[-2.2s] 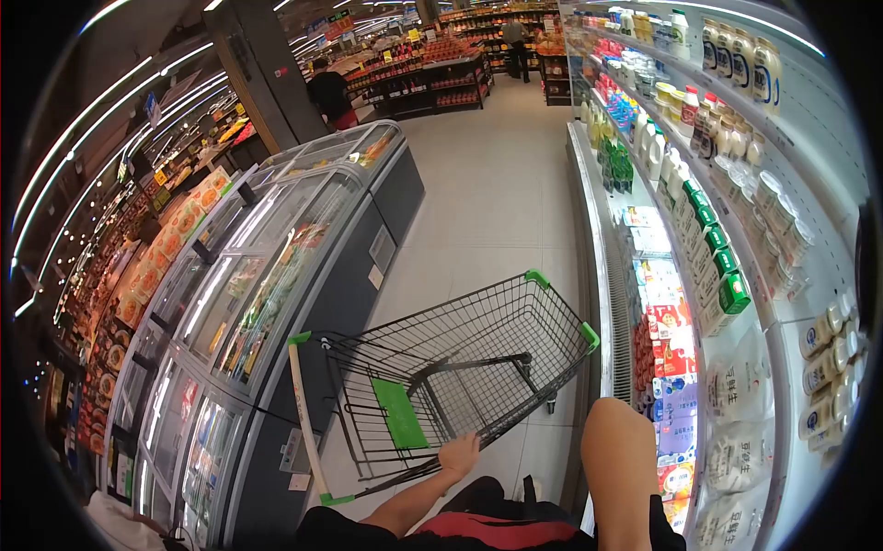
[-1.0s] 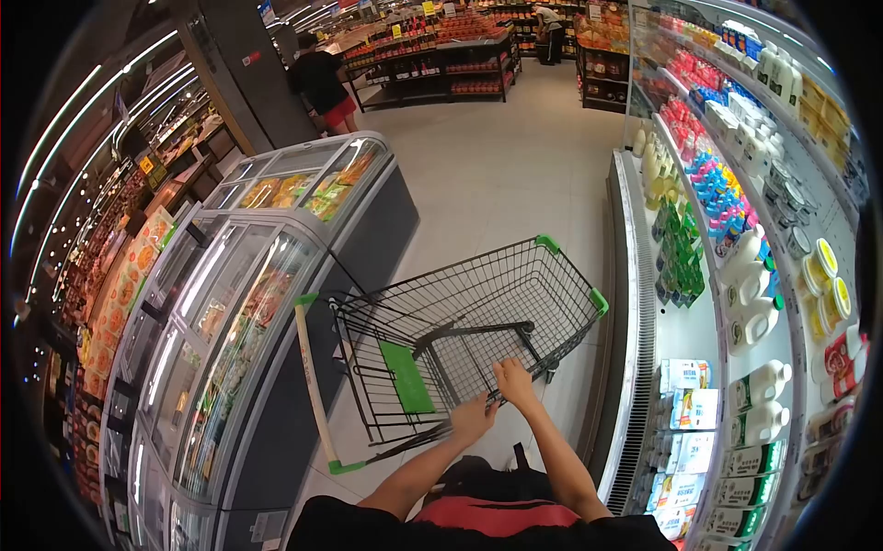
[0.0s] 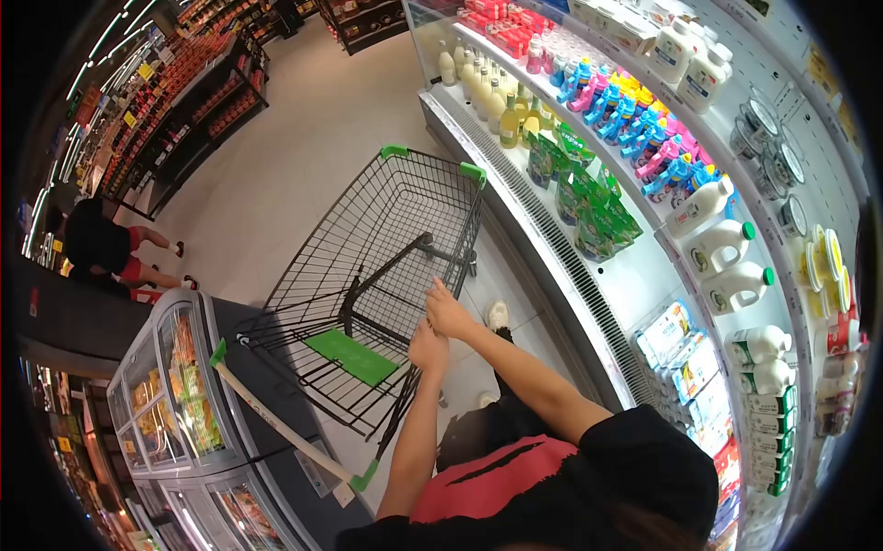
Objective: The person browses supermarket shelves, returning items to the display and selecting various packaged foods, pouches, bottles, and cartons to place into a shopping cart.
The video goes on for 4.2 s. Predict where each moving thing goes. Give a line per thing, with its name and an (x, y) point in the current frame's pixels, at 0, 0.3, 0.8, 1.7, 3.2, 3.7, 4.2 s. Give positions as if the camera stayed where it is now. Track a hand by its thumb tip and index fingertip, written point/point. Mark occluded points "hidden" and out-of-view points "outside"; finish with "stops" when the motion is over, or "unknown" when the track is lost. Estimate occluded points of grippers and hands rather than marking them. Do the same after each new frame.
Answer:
wire shopping cart with green trim: (373, 289) (370, 246) (384, 213) (394, 222) stops
green drink pouch: (542, 163) (542, 163) (542, 163) (555, 166) (392, 267) stops
green drink pouch: (570, 201) (570, 201) (570, 201) (570, 201) (570, 201) (570, 201) (595, 216)
left hand: (441, 326)/(428, 323) (421, 250)/(419, 256) (426, 222)/(427, 230) (540, 146)/(551, 137) (394, 273)/(396, 277) (428, 177)/(429, 173) (584, 207)/(582, 206)
right hand: (427, 309)/(428, 301) (414, 243)/(418, 236) (419, 205)/(424, 211) (567, 170)/(576, 160) (378, 258)/(387, 272) (434, 178)/(433, 183) (591, 211)/(597, 208)

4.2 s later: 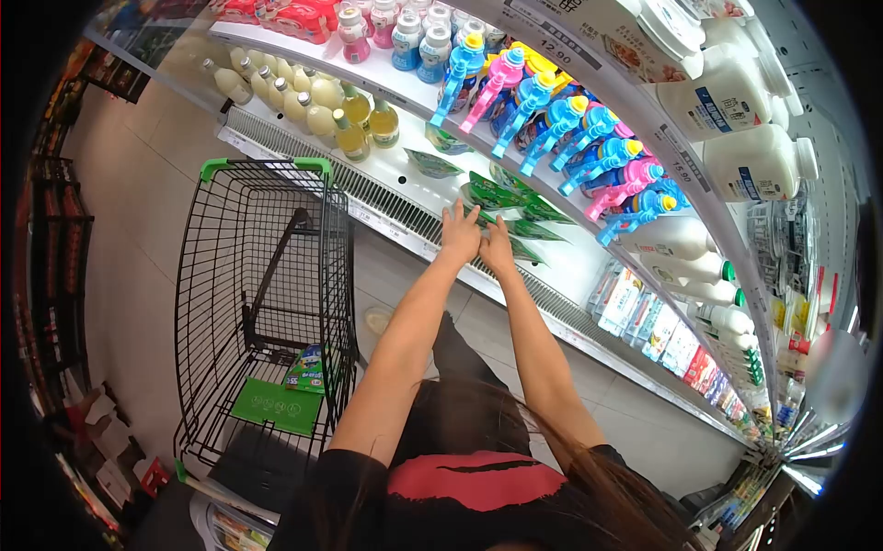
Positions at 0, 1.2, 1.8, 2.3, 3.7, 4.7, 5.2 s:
wire shopping cart with green trim: (269, 303) (269, 303) (269, 303) (269, 303) (269, 303) (248, 326) (266, 339)
green drink pouch: (486, 219) (294, 340) (313, 340) (317, 359) stops
green drink pouch: (521, 251) (521, 251) (521, 251) (520, 252) (294, 339) (312, 339) (312, 339)
left hand: (475, 237)/(472, 233) (264, 362)/(267, 366) (286, 365)/(275, 358) (498, 264)/(510, 243) (275, 362)/(276, 364) (324, 386)/(330, 379) (338, 416)/(337, 406)
right hand: (485, 237)/(489, 223) (285, 377)/(274, 362) (295, 382)/(289, 375) (532, 276)/(556, 266) (246, 335)/(250, 326) (317, 388)/(317, 380) (326, 406)/(329, 392)

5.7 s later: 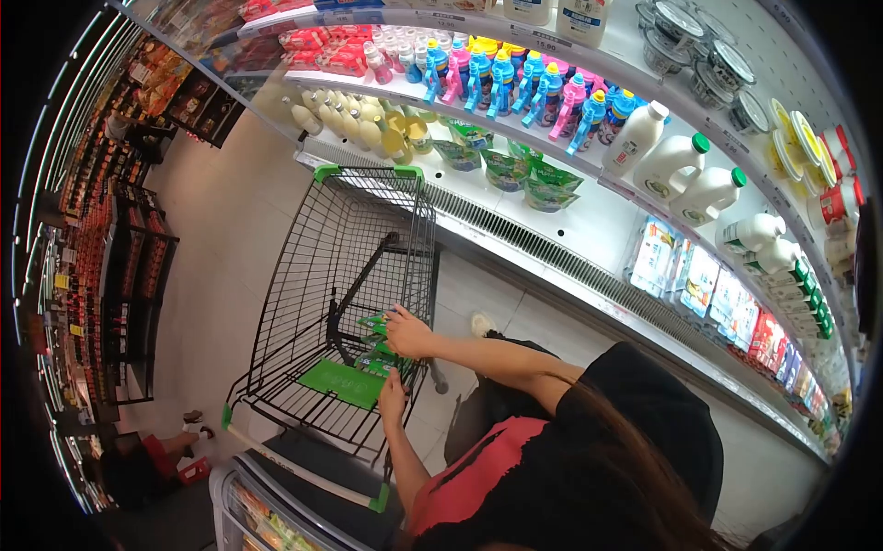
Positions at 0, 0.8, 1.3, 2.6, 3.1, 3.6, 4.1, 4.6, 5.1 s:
wire shopping cart with green trim: (345, 310) (439, 368) (516, 402) (630, 469) (654, 478) (681, 483) (703, 484) (716, 487) (729, 487)
left hand: (391, 369)/(399, 374) (520, 434)/(514, 435) (598, 460)/(592, 464) (698, 499)/(688, 503) (715, 496)/(705, 498) (738, 500)/(731, 501) (751, 504)/(742, 506) (758, 503)/(751, 505) (770, 501)/(763, 504)
right hand: (388, 346)/(394, 337) (518, 413)/(520, 405) (597, 448)/(597, 436) (700, 490)/(699, 484) (723, 490)/(721, 484) (737, 494)/(736, 488) (751, 497)/(750, 492) (764, 499)/(763, 493) (771, 497)/(770, 492)

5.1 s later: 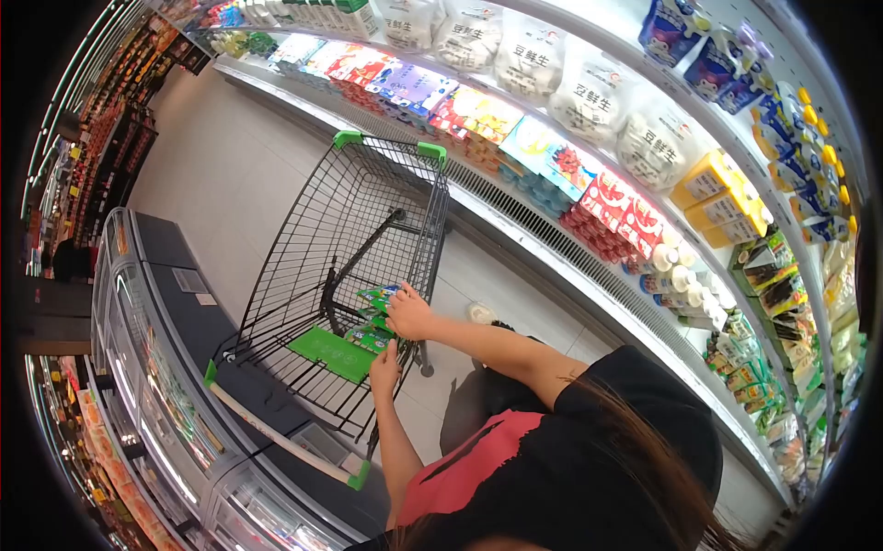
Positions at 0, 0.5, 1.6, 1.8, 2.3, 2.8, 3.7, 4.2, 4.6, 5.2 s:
wire shopping cart with green trim: (345, 275) (386, 312) (466, 386) (472, 382) (483, 392) stops
white drink bottle with blue label: (686, 296) (686, 296) (686, 296) (686, 296) (688, 295) (672, 307) (569, 402) (475, 417) (478, 426) (479, 429)
left hand: (393, 341)/(398, 356) (460, 398)/(458, 408) (581, 467)/(577, 470) (580, 467)/(570, 466) (711, 323)/(718, 305) (692, 320)/(690, 303) (573, 456)/(574, 430) (470, 448)/(470, 436) (477, 461)/(479, 452) (661, 320)/(661, 311)
right hand: (389, 321)/(397, 314) (458, 378)/(463, 368) (575, 456)/(577, 444) (583, 462)/(581, 453) (712, 325)/(719, 313) (707, 319)/(710, 310) (612, 478)/(611, 467) (480, 454)/(467, 452) (490, 460)/(480, 456) (685, 287)/(692, 274)

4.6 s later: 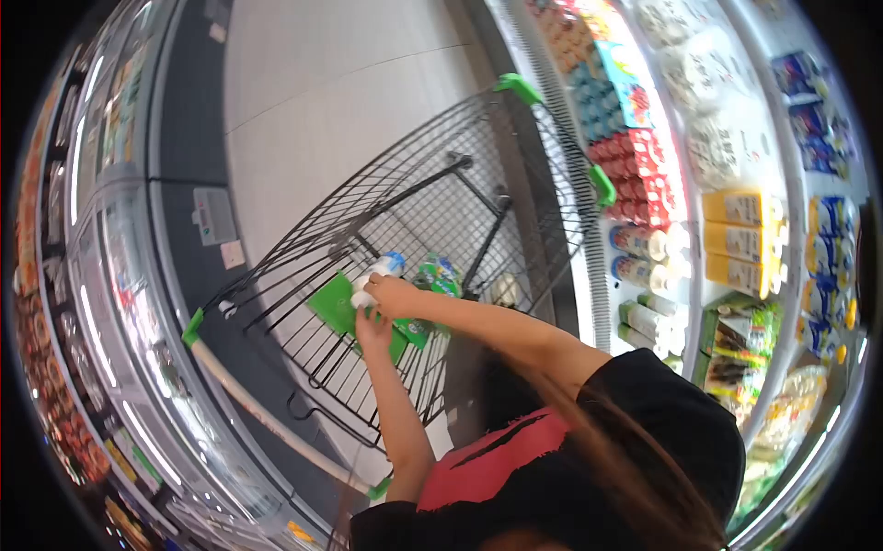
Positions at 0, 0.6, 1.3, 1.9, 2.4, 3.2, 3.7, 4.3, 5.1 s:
wire shopping cart with green trim: (414, 248) (414, 248) (414, 248) (414, 248) (414, 248) (414, 248) (398, 259) (449, 263) (485, 348)
white drink bottle with blue label: (640, 273) (637, 270) (616, 277) (569, 221) (483, 222) (352, 262) (327, 223) stops
left hand: (359, 305)/(366, 300) (648, 269)/(649, 264) (643, 258)/(641, 263) (567, 322)/(570, 293) (445, 297)/(433, 273) (348, 292)/(339, 280) (469, 388)/(463, 379) (500, 401)/(490, 397) (512, 461)/(498, 456)
right hand: (379, 303)/(372, 291) (669, 273)/(681, 267) (718, 295)/(722, 282) (691, 167)/(670, 160) (457, 237)/(468, 211) (342, 286)/(330, 268) (475, 360)/(481, 355) (507, 385)/(509, 381) (517, 450)/(517, 445)

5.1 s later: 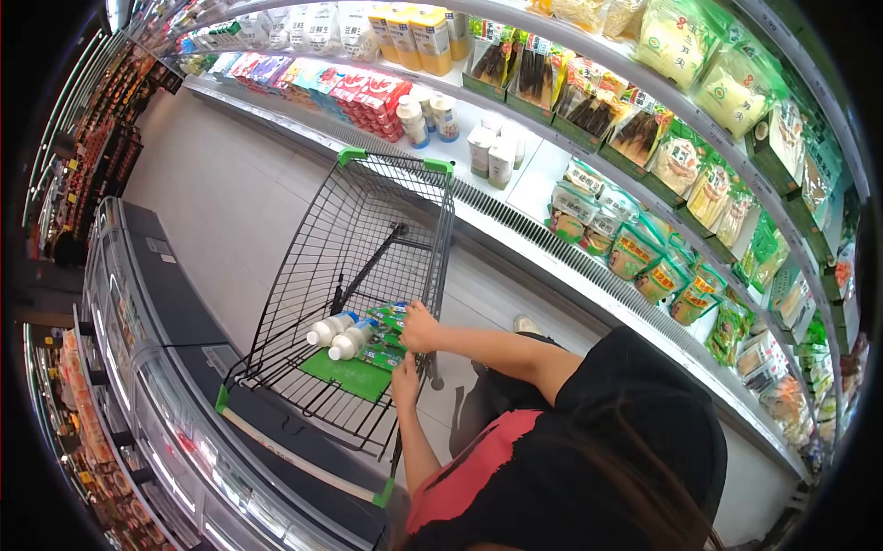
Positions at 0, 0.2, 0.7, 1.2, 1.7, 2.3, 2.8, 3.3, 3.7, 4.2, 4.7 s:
wire shopping cart with green trim: (359, 289) (377, 298) (417, 316) (465, 353) (524, 383) (589, 424) (636, 442) (676, 455) (701, 463) (720, 433) (720, 433)
left hand: (408, 354)/(415, 363) (430, 365)/(434, 371) (486, 394)/(486, 399) (549, 416)/(544, 423) (598, 446)/(589, 448) (642, 477)/(633, 484) (681, 480)/(672, 483) (708, 485)/(699, 490) (720, 481)/(713, 482) (774, 357)/(776, 346) (761, 358)/(762, 344)
right hand: (407, 341)/(412, 338) (427, 352)/(437, 350) (482, 381)/(487, 377) (543, 404)/(549, 399) (594, 435)/(598, 429) (644, 470)/(644, 464) (681, 473)/(681, 468) (708, 479)/(709, 474) (735, 466)/(734, 464) (781, 367)/(782, 360) (774, 365)/(775, 364)

